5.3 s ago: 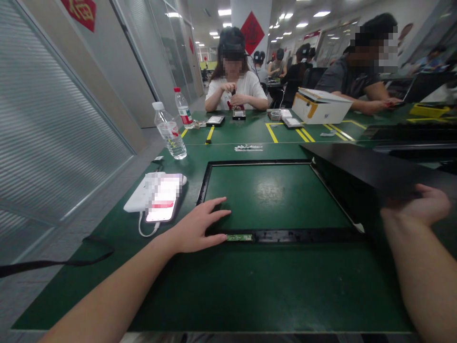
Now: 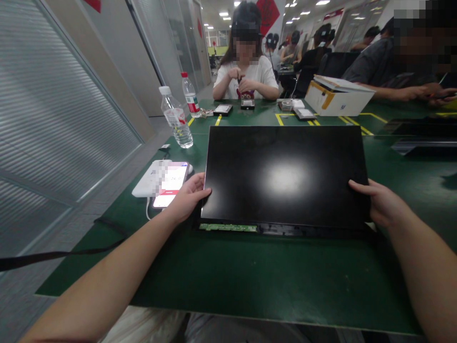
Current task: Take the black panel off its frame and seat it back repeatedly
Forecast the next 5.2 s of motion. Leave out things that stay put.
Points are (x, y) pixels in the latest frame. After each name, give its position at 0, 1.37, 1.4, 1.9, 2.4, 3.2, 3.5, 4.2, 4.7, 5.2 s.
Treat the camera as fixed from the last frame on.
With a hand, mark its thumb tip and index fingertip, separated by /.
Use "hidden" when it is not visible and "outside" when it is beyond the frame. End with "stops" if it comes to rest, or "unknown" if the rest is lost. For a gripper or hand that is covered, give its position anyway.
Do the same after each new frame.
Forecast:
right hand: (344, 185)/(345, 178) (344, 186)/(343, 178) (344, 186)/(342, 178) (343, 186)/(342, 178) (342, 186)/(344, 179) (350, 192)/(353, 172) (351, 189)/(356, 171) (356, 185)/(361, 172) stops

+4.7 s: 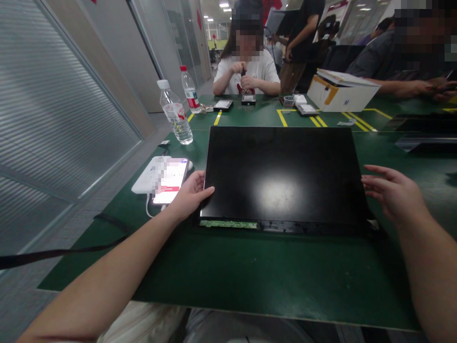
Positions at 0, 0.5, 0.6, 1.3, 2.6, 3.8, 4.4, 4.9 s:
black flat display panel: (282, 173) (282, 173) (282, 173) (283, 172) (277, 178) stops
right hand: (358, 181)/(363, 169) (360, 180)/(364, 169) (360, 181)/(364, 169) (361, 181)/(365, 170) (352, 180)/(351, 173) (350, 183)/(347, 176) (348, 183)/(346, 177) unknown

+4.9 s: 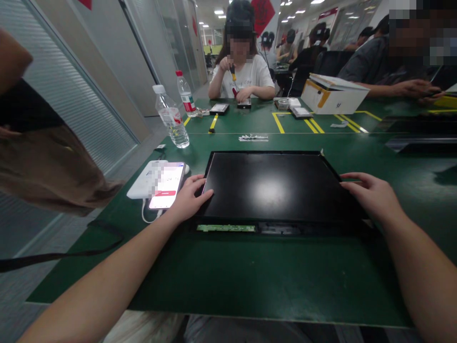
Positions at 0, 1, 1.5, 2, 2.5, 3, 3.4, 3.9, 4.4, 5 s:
left hand: (212, 191)/(211, 183) (214, 194)/(211, 184) (214, 196)/(210, 185) (214, 197)/(211, 186) (215, 198)/(212, 187) (214, 198)/(213, 187) (216, 210)/(224, 202) (212, 220)/(223, 207) (210, 221)/(225, 208) (210, 219)/(224, 213)

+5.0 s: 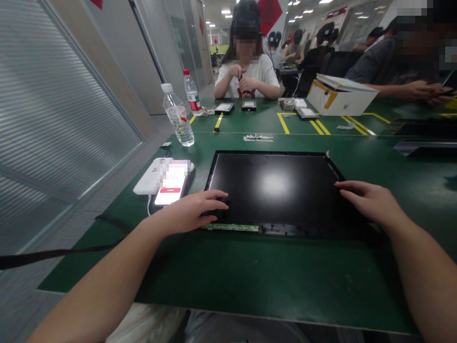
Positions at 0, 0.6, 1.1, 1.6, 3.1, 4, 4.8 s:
left hand: (214, 217)/(228, 211) (211, 197)/(213, 187) (210, 197)/(213, 187) (210, 197)/(216, 186) (212, 185)/(217, 175) (225, 197)/(215, 174) (221, 193)/(220, 169)
right hand: (341, 191)/(335, 187) (351, 191)/(342, 186) (351, 196)/(340, 187) (352, 197)/(340, 187) (355, 193)/(351, 184) (347, 192)/(344, 186) (344, 192)/(341, 187)

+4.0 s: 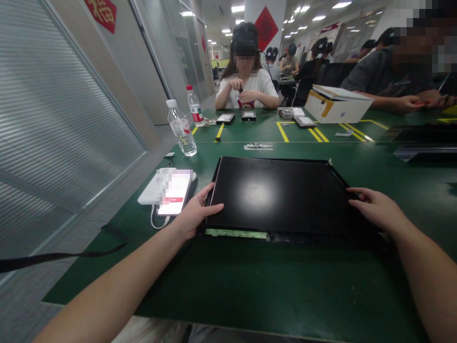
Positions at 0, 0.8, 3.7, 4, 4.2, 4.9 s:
black flat display panel: (281, 191) (281, 191) hidden hidden (404, 175) (395, 176)
left hand: (226, 206)/(217, 183) (223, 203)/(222, 178) (233, 242)/(240, 208) (231, 246)/(240, 207) stops

